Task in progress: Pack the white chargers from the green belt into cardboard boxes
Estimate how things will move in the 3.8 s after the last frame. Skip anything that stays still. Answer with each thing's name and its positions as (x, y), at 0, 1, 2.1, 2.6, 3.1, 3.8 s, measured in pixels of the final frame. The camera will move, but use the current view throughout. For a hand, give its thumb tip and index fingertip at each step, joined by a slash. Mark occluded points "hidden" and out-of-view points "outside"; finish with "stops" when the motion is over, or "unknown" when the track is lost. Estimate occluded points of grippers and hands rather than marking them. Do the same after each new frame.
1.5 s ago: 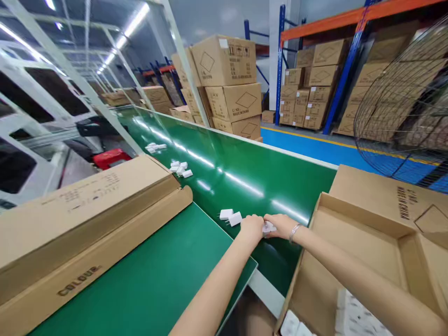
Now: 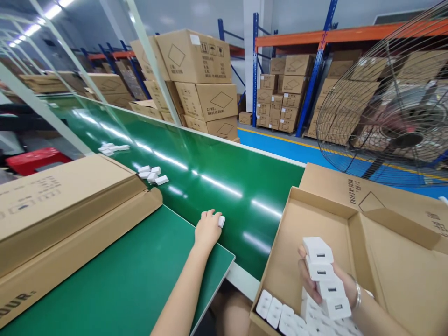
stack of four white chargers: (326, 277) (323, 286) (310, 293) (315, 299) (320, 299) (313, 293)
white charger: (221, 221) (239, 243) (239, 243) (239, 243) (247, 240) (253, 244)
left hand: (215, 224)/(222, 215) (304, 289)/(307, 311) (291, 300)/(299, 322) (268, 276)/(278, 285) (246, 248)/(244, 229) (252, 253)/(254, 233)
right hand: (326, 253)/(304, 260) (317, 249)/(298, 287) (313, 265)/(282, 271) (311, 263)/(294, 291) (313, 262)/(295, 286) (309, 255)/(291, 283)

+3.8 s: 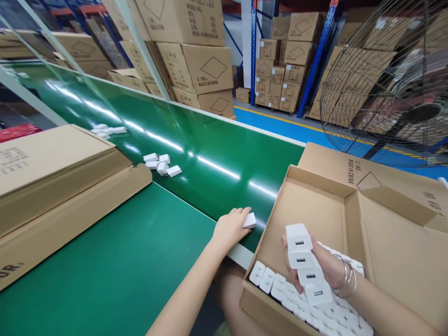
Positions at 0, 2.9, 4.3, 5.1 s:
right hand: (305, 229)/(285, 255) (307, 219)/(299, 229) (299, 227)/(296, 238) (286, 235)/(298, 255)

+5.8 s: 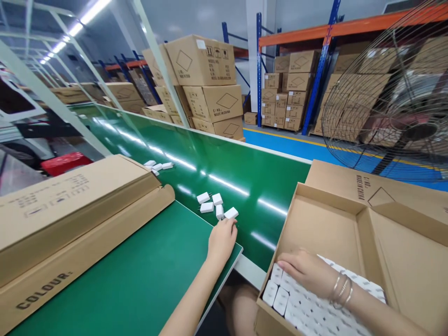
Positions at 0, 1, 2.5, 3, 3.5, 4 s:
pair of white chargers: (225, 213) (245, 214) (312, 323) (317, 318) (295, 237) (285, 257)
group of three white chargers: (209, 202) (209, 202) (209, 202) (209, 202) (237, 219) (235, 216)
left hand: (233, 223)/(236, 222) (237, 217)/(240, 209) (305, 316)/(313, 288) (305, 315)/(310, 289) (237, 230)/(240, 221) (230, 222)/(229, 216)
right hand: (280, 259)/(285, 274) (316, 238)/(309, 253) (311, 278)/(285, 269) (325, 288)/(303, 276) (297, 233)/(295, 236) (281, 227)/(288, 242)

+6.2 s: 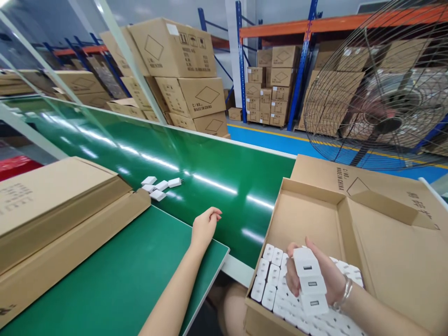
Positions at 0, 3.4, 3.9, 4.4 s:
right hand: (302, 235)/(291, 257) (278, 233)/(285, 248) (278, 232)/(284, 248) (277, 230)/(281, 247)

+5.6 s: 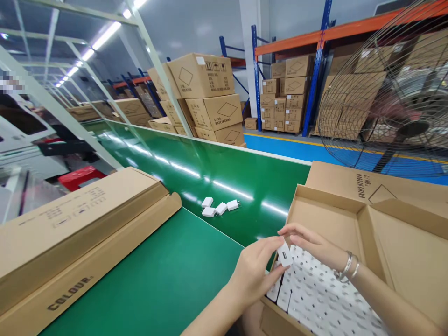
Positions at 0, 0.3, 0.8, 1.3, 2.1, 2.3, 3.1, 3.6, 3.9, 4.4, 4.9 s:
white charger: (284, 254) (287, 249) (293, 228) (286, 241) hidden hidden hidden hidden hidden hidden hidden
group of four white chargers: (218, 207) (218, 207) (222, 209) (227, 209) (231, 206) (230, 207) (235, 212) (231, 217) (247, 219) (352, 281) (353, 287)
left hand: (284, 264)/(285, 244) (286, 260)/(286, 236) (214, 215)/(219, 213) (216, 205)/(211, 205) (218, 204)/(216, 199) (219, 205)/(218, 197) (228, 219)/(234, 206) (212, 205)/(217, 201) (209, 204)/(215, 202) (226, 215)/(229, 215) (235, 223)/(238, 222)
right hand: (291, 235)/(281, 234) (297, 243)/(285, 231) (292, 233)/(291, 225) (283, 217)/(284, 215) (249, 206)/(246, 202) (244, 206)/(239, 203) (241, 221)/(242, 211) (224, 224)/(230, 214) (235, 212)/(241, 211) (333, 241)/(320, 259) (333, 247)/(323, 267)

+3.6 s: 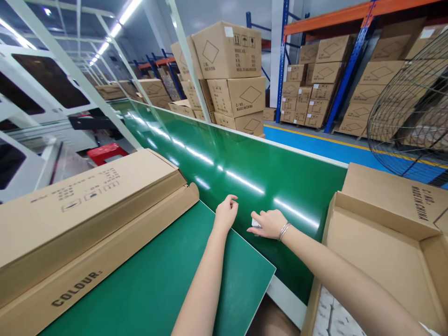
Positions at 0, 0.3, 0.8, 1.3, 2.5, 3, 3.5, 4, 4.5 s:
group of four white chargers: (257, 223) (288, 240) outside outside outside (440, 334) outside stops
left hand: (234, 204)/(239, 199) (230, 202)/(236, 201) (251, 219)/(253, 219) (262, 231)/(263, 229) (282, 256)/(282, 256) stops
right hand: (248, 230)/(253, 217) (268, 222)/(272, 219) (433, 303)/(411, 328) (438, 316)/outside (429, 288)/(433, 290) (413, 301)/(416, 317) (406, 288)/(393, 306) (401, 319)/(393, 310) (400, 324)/(392, 313)

